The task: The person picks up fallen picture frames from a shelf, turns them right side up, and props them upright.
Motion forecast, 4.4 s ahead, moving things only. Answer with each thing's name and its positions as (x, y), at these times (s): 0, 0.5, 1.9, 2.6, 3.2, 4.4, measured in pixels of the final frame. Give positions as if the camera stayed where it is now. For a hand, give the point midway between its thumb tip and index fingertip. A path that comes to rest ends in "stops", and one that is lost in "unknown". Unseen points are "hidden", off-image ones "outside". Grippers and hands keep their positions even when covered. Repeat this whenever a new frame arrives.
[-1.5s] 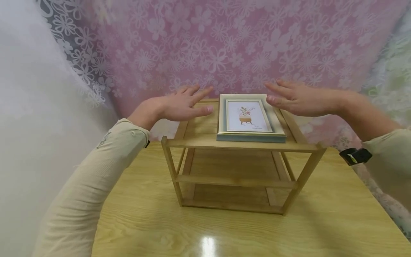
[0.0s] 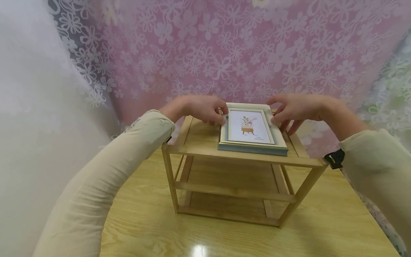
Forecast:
cream and blue picture frame with plant print: (250, 126) (249, 127) (245, 114) (246, 112) (246, 111) (246, 103)
left hand: (231, 119) (232, 122) (228, 104) (229, 101) (227, 109) (223, 94)
right hand: (269, 114) (269, 114) (269, 94) (273, 99) (271, 98) (277, 89)

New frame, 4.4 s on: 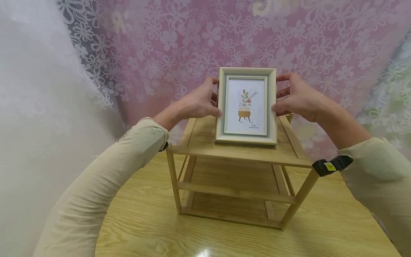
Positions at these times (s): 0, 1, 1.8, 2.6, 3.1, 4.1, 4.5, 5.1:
cream and blue picture frame with plant print: (247, 106) (249, 98) (247, 95) (244, 97) (244, 99) (248, 97) (250, 98) (254, 99)
left hand: (225, 97) (226, 91) (224, 90) (224, 95) (227, 97) (237, 96) (240, 97) (246, 100)
right hand: (276, 93) (281, 88) (280, 84) (273, 84) (272, 86) (271, 89) (273, 90) (276, 94)

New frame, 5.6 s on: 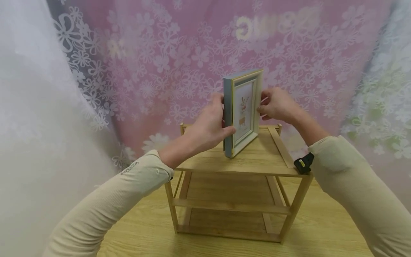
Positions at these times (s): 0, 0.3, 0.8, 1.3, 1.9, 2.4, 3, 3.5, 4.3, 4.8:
left hand: (237, 114) (239, 114) (243, 117) (244, 117) (244, 119) (243, 122) (237, 126) (237, 127) (233, 129) (232, 129)
right hand: (260, 106) (257, 105) (254, 104) (253, 101) (261, 88) (258, 68) (245, 87) (245, 86) (248, 85) (248, 85)

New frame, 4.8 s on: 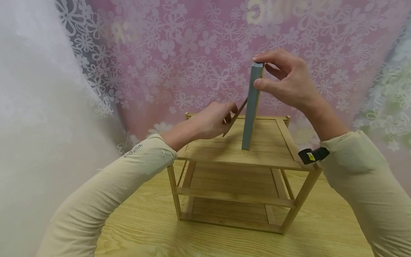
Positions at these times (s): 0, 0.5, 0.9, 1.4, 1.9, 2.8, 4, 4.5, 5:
right hand: (258, 74) (255, 72) (248, 73) (240, 76) (241, 76) (242, 76) (238, 77) stops

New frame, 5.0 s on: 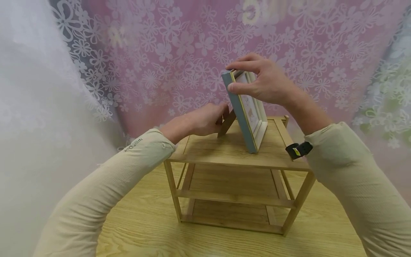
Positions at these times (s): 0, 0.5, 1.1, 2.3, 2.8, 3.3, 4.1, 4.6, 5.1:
cream and blue picture frame with plant print: (246, 110) (247, 110) (246, 109) (246, 105) (246, 105) (245, 105) (244, 105) (243, 103) (242, 102)
left hand: (229, 122) (225, 125) (224, 124) (239, 116) (237, 108) (237, 105) (231, 103) (225, 100) (219, 97)
right hand: (232, 78) (230, 77) (229, 76) (257, 56) (254, 58) (253, 60) (256, 61) (260, 63) (261, 66)

